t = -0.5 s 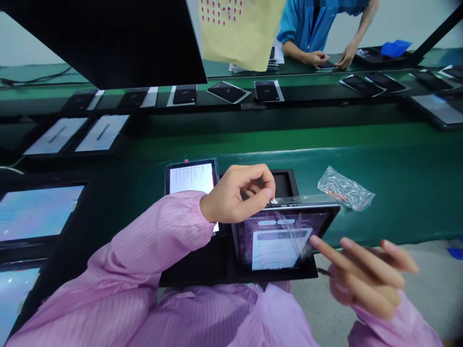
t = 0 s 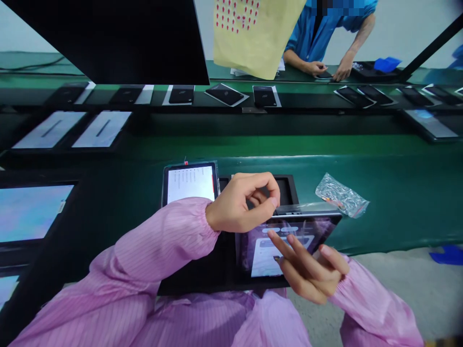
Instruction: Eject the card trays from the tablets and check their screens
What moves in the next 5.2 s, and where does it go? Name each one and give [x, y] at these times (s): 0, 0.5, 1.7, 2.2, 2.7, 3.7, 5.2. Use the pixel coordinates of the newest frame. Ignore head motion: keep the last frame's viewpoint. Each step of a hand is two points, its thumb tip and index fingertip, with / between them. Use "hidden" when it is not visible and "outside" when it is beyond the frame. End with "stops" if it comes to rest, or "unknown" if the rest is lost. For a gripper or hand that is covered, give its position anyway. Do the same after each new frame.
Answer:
black tablet with protective film: [286, 243] [293, 251] [288, 254] [288, 243] [276, 223] [258, 196] [258, 196]
small card tray: hidden [298, 277] hidden hidden hidden hidden [235, 147]
left hand: [278, 205]/[272, 207] [281, 217]/[276, 221] [277, 218]/[273, 220] [258, 191]/[270, 196] unknown
right hand: [277, 248]/[285, 265] [293, 265]/[293, 263] unknown

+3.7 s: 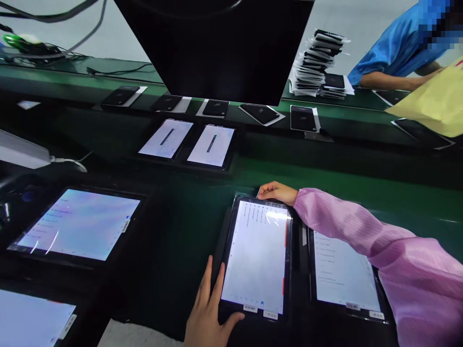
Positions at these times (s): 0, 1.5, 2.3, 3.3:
small card tray: [258, 196] [259, 196] [268, 189] hidden
left hand: [232, 301]/[221, 262] [237, 302]/[220, 266] [236, 301]/[221, 265] [320, 311]/[320, 258]
right hand: [256, 200]/[261, 200] [255, 196]/[263, 198] [269, 179]/[276, 185] [332, 195]/[331, 198]

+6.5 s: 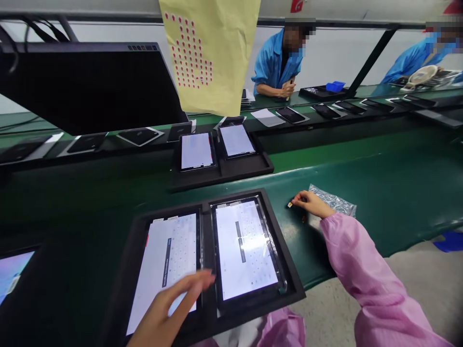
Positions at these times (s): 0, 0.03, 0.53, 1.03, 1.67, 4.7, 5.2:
black tablet with protective film: [166, 270] [166, 270] [166, 270] [166, 270] [174, 270] [178, 279] [142, 307]
small card tray: [290, 204] [289, 203] [304, 221] stops
small card tray: hidden hidden [247, 257] [197, 283] [200, 217] hidden [218, 271]
left hand: [209, 271]/[215, 260] [209, 271]/[215, 260] [233, 266]/[234, 268] [168, 299]/[171, 302] [159, 225]/[161, 228] [159, 227]/[166, 232] [117, 242]/[132, 246]
right hand: [288, 199]/[295, 204] [288, 200]/[295, 206] [245, 262]/[248, 268] [193, 294]/[186, 304] [193, 220]/[203, 220] unknown

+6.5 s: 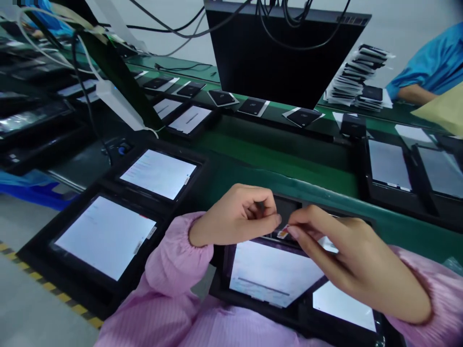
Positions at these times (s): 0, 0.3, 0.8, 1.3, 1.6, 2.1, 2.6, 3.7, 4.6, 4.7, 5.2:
black tablet with protective film: [273, 273] [270, 273] [270, 273] [264, 248] [260, 214] [268, 211] stops
black tablet with protective film: [344, 275] [344, 275] [344, 275] [344, 275] [344, 275] [340, 263] [341, 263] outside [380, 238] [382, 240] [451, 298]
small card tray: [424, 287] [424, 287] [424, 287] [424, 287] [424, 287] [415, 281] [438, 310] [453, 323] outside outside outside
small card tray: [283, 232] [279, 236] [276, 232] [267, 194] [268, 171] [271, 174] stops
left hand: [280, 218]/[263, 222] [271, 222]/[254, 226] [270, 223]/[258, 227] [248, 179]/[258, 188] [258, 161]/[256, 166] [330, 210]/[322, 204] [336, 221]/[326, 216] [462, 294]/[442, 312] [327, 262]/[331, 251] [329, 274]/[332, 264] outside
right hand: [298, 235]/[290, 233] [288, 236]/[281, 241] [285, 236]/[290, 252] [376, 196]/[361, 184] [442, 291]/[432, 291] [416, 281]/[419, 283] [456, 317]/[443, 319] outside/[458, 341] outside outside outside

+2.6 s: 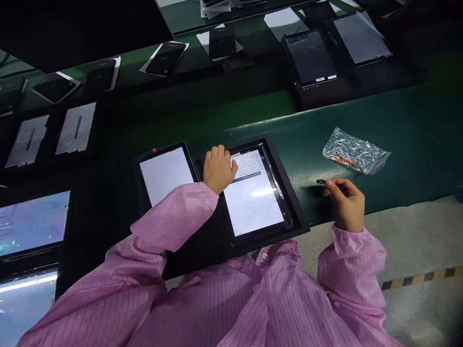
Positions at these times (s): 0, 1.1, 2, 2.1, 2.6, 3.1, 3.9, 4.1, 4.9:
black tablet with protective film: [252, 191] [253, 237] [245, 156] [250, 156] [243, 184] [256, 188] [245, 191] [247, 192] [253, 189]
small card tray: [321, 181] [328, 184] [321, 153] [320, 148] [305, 84] [289, 146] [199, 171] [198, 173] [190, 167]
left hand: [234, 159]/[231, 158] [198, 194]/[220, 213] [192, 213]/[208, 196] [209, 218]/[220, 204] [171, 197]/[202, 182] [190, 205]/[224, 192] [160, 156]/[132, 176] [157, 155]/[126, 177] [165, 143]/[137, 166]
right hand: [326, 180]/[327, 184] [335, 190]/[334, 194] [319, 105]/[314, 119] [325, 93]/[317, 109] [339, 71]/[317, 105] [329, 177]/[313, 156] [194, 179]/[208, 178] [201, 181]/[217, 195] [208, 168]/[196, 195]

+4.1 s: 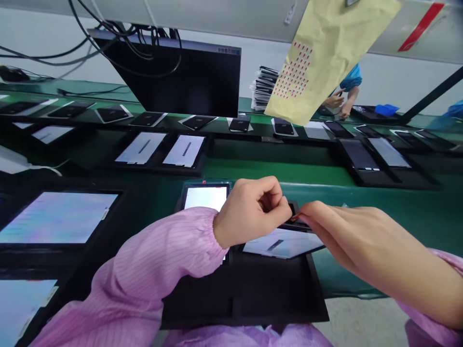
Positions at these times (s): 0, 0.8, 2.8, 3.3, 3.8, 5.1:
black tablet with protective film: [284, 239] [286, 239] [270, 228] stops
black two-slot foam tray: [162, 152] [162, 152] outside [11, 240] [41, 248] [41, 248]
black tablet with protective film: [140, 147] [140, 147] outside outside outside outside
black tablet with protective film: [184, 150] [184, 150] [107, 178] [37, 216] [47, 216] [47, 216]
small card tray: [294, 218] [288, 212] hidden [266, 181] [266, 181] hidden
right hand: [312, 224]/[314, 234] [313, 218]/[299, 231] [145, 154]/[139, 151] [90, 182]/[89, 170] [280, 190]/[277, 178] [262, 198]/[258, 187]

